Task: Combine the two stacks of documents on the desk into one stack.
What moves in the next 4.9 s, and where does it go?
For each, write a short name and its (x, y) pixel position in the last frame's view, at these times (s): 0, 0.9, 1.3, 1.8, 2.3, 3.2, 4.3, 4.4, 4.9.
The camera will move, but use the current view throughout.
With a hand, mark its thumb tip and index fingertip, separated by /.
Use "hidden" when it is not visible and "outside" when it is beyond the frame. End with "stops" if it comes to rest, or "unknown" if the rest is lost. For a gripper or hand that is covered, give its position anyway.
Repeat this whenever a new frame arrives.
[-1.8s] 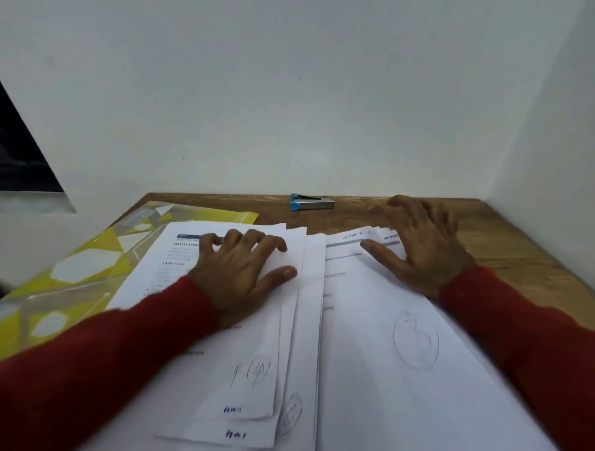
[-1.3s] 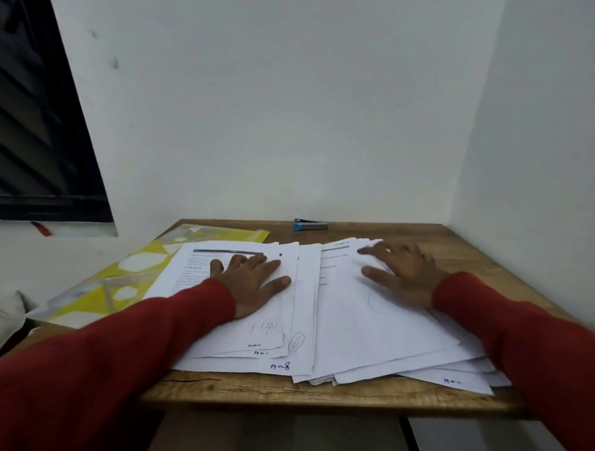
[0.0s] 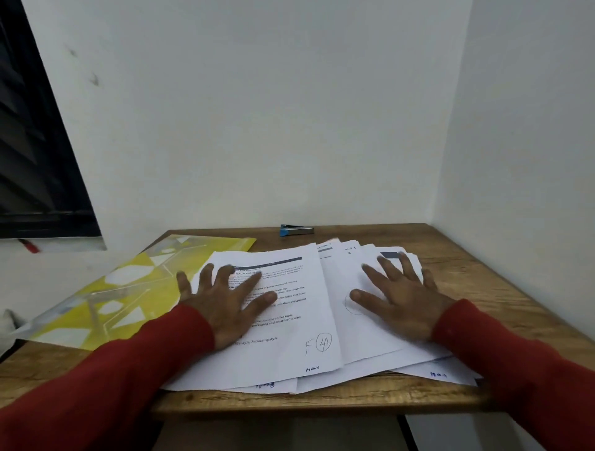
stack of printed documents: (372, 312) (367, 311) (337, 313) (318, 316) (334, 321) (324, 139) (316, 204) stops
printed sheet (Guest Tray Preparation): (260, 312) (269, 307) (305, 309) (297, 311) (334, 321) (319, 147) (316, 207) (317, 206) (312, 203)
left hand: (273, 294)/(262, 267) (252, 285)/(221, 264) (232, 286)/(217, 275) (244, 289)/(229, 290) (301, 265)/(293, 268) (273, 121)/(263, 115) (275, 195)/(252, 177) stops
right hand: (355, 293)/(358, 265) (370, 278)/(396, 268) (371, 277)/(392, 277) (341, 284)/(373, 291) (353, 287)/(368, 255) (358, 149)/(377, 108) (355, 200)/(378, 169) (348, 206)/(371, 172) (333, 128)/(347, 71)

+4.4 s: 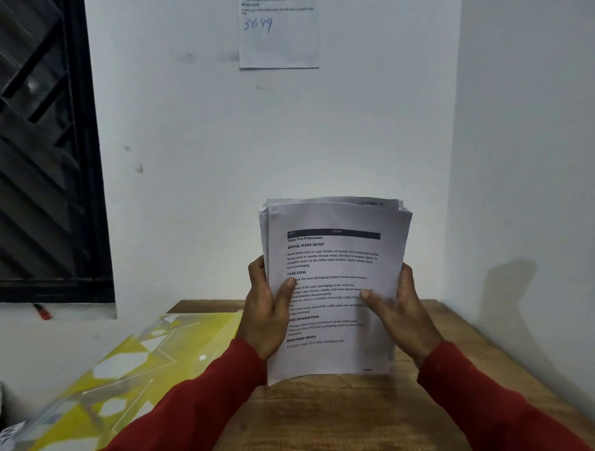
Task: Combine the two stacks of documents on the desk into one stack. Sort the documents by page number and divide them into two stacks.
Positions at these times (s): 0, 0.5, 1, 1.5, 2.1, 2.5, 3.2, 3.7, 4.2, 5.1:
stack of printed documents: (332, 288) (329, 289) (331, 292) (326, 290) (309, 285) (308, 302) (308, 304) (307, 310) (305, 307) (306, 326)
printed sheet (Guest Tray Preparation): (332, 291) (330, 288) (333, 287) (319, 291) (309, 290) (315, 311) (326, 317) (324, 317) (326, 317) (332, 316)
left hand: (293, 279)/(276, 263) (292, 277)/(274, 262) (296, 270)/(284, 256) (287, 272)/(272, 260) (274, 269)/(262, 259) (277, 313)/(284, 304) (287, 320)/(282, 309) (278, 316)/(283, 313) (280, 318)/(280, 313) (281, 320)/(278, 321)
right hand: (361, 291)/(381, 260) (347, 226)/(357, 181) (303, 236)/(309, 174) (379, 248)/(404, 239) (346, 287)/(348, 270) (349, 303)/(346, 291) (351, 314)/(347, 299) (350, 316)/(344, 302) (350, 316)/(343, 302) (365, 314)/(360, 312)

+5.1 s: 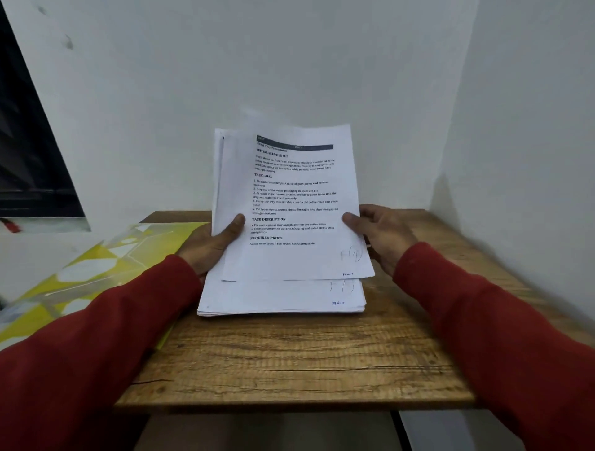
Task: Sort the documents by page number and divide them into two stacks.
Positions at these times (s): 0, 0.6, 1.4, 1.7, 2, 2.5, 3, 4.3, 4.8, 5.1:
stack of printed documents: (281, 228) (246, 223) (244, 217) (245, 225) (214, 220) (80, 163) (189, 213) (190, 217) (186, 200) (252, 226)
printed sheet (Guest Tray Preparation): (297, 200) (346, 187) (340, 247) stops
printed sheet (oil bottle refill): hidden (248, 220) (244, 214) (261, 199) (309, 188) (268, 267) (220, 314) stops
printed sheet (office desk tidying): hidden hidden hidden hidden (214, 222) (76, 164) (181, 214) (331, 190) (320, 284) (320, 284)
printed sheet (egg holder task): hidden hidden hidden hidden hidden hidden hidden (188, 218) (184, 203) (252, 223)
left hand: (249, 219)/(253, 226) (216, 221)/(212, 218) (213, 216)/(214, 213) (216, 220)/(220, 217) (181, 220)/(181, 215) (49, 179)/(37, 163) (157, 219)/(155, 211) (153, 214)/(151, 209) (153, 206)/(148, 199) (210, 221)/(213, 216)
right hand: (348, 216)/(342, 215) (392, 209)/(386, 209) (298, 228)/(312, 218) (321, 209)/(325, 212) (351, 208)/(354, 207) (313, 250)/(321, 239) (322, 245)/(325, 234) (368, 206)/(365, 207) (321, 210)/(327, 211) (312, 222)/(325, 221)

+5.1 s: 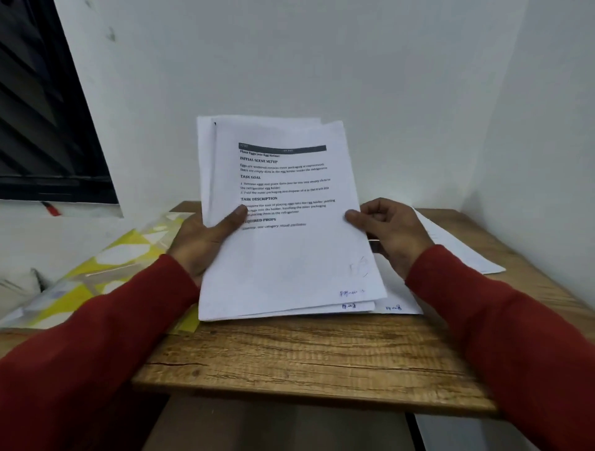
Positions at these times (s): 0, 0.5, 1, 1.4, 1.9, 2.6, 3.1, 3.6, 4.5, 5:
stack of printed documents: (284, 219) (248, 208) (238, 214) (240, 218) (245, 227) (194, 220) (225, 226) (63, 215) (136, 258) (120, 254)
printed sheet (egg holder task): (288, 216) (369, 174) (364, 186) (376, 175) (334, 193) (360, 250) (333, 263) (333, 263) (329, 262) (284, 232)
printed sheet (delivery labels task): hidden (251, 213) (238, 216) (240, 220) (249, 229) (196, 222) (225, 227) (249, 242) (291, 278) (291, 278)
left hand: (244, 212)/(246, 207) (215, 206)/(214, 203) (206, 210)/(203, 206) (204, 213)/(202, 209) (218, 220)/(219, 216) (155, 213)/(155, 212) (176, 213)/(189, 211) (5, 210)/(14, 219) (91, 248)/(96, 251) unknown
right hand: (345, 217)/(358, 218) (419, 193)/(415, 191) (414, 199)/(411, 196) (423, 195)/(420, 190) (378, 210)/(378, 205) (400, 238)/(399, 224) (287, 218)/(298, 210) (292, 222)/(293, 214) (313, 285)/(319, 250) (283, 231)/(285, 227)

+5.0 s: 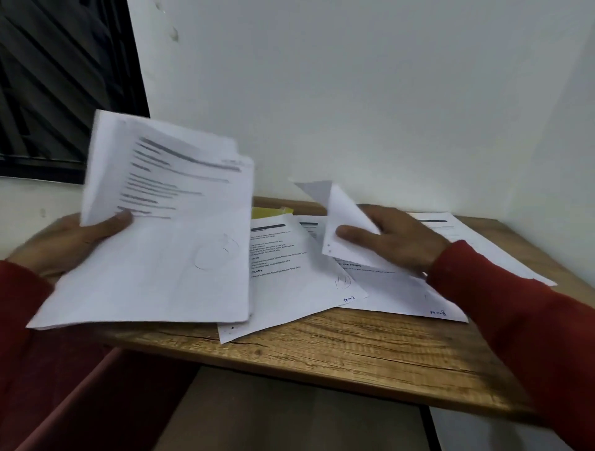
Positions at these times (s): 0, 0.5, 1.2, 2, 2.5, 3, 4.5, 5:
stack of printed documents: (182, 238) (169, 233) (188, 249) (191, 249) (190, 248) (189, 247) hidden (212, 252)
printed sheet (oil bottle refill): (313, 231) (313, 231) (313, 231) (313, 231) (313, 231) (313, 231) (291, 280) (317, 280)
printed sheet (office desk tidying): (390, 284) (390, 284) (390, 284) (397, 265) (408, 187) (228, 338) stops
printed sheet (egg holder task): (353, 228) (279, 284) stops
right hand: (339, 228)/(337, 224) (311, 253)/(304, 240) (398, 251)/(390, 239) (417, 259)/(411, 240) (405, 195)/(397, 167) (338, 245)/(330, 228) (331, 289)/(318, 264) (433, 244)/(439, 224)

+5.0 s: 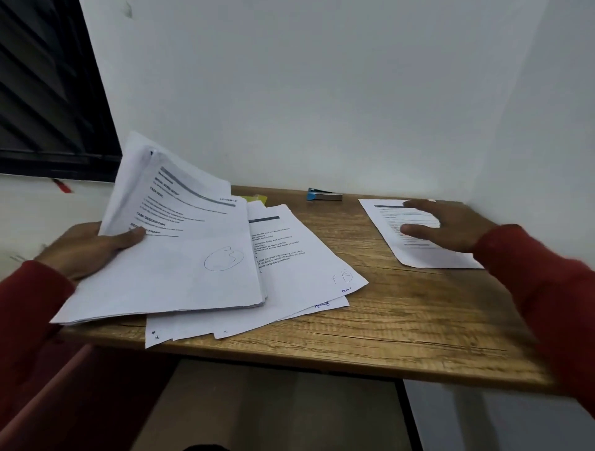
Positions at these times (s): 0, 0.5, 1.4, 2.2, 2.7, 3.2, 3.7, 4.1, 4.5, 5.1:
stack of printed documents: (177, 242) (182, 246) (178, 248) (167, 239) (133, 206) (208, 225) (305, 230) (375, 231) (322, 196) (246, 226)
printed sheet (Guest Tray Preparation): (423, 232) (397, 224) (308, 260) (308, 265) (264, 266) (292, 295) (386, 299) (470, 295) (413, 284) (419, 269)
printed sheet (oil bottle refill): (284, 265) (284, 265) (284, 265) (284, 265) (243, 332) hidden hidden hidden hidden hidden
printed sheet (office desk tidying): (195, 325) (195, 325) (195, 325) (195, 325) (196, 306) hidden hidden hidden hidden hidden
printed sheet (egg holder task): (160, 330) (160, 330) (160, 330) (160, 330) (167, 308) hidden hidden hidden hidden hidden
left hand: (148, 226)/(142, 234) (155, 231)/(150, 236) (149, 232)/(145, 236) (138, 227)/(134, 231) (96, 199)/(96, 204) (166, 209)/(172, 210) (279, 208)/(275, 211) (345, 200)/(345, 207) (285, 183)/(287, 182) (216, 207)/(226, 206)
right hand: (397, 226)/(404, 206) (401, 228)/(399, 209) (310, 241)/(303, 238) (340, 269)/(339, 252) (294, 271)/(301, 249) (296, 249)/(302, 235) (372, 254)/(373, 237) (439, 228)/(428, 223) (378, 185)/(365, 193) (386, 253)/(373, 238)

